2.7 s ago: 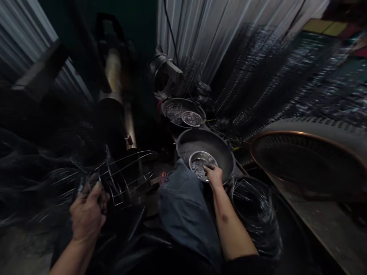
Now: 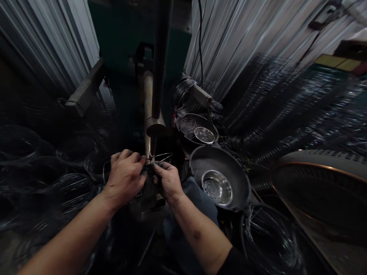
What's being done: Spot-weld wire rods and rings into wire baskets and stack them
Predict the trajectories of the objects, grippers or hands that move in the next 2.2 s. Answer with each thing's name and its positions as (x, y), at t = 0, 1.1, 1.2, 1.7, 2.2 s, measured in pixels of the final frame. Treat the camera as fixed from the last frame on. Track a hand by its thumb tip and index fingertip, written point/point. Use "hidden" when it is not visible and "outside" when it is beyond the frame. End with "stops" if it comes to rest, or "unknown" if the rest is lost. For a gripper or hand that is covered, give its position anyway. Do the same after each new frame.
wire basket with curved rods: (143, 172) (137, 175) (137, 176) (134, 176) (133, 175)
left hand: (145, 169)/(146, 162) (145, 159)/(142, 156) stops
right hand: (152, 164)/(153, 167) (141, 190)/(139, 184) (140, 192)/(139, 184) (133, 200)/(131, 193) (136, 195)/(133, 194)

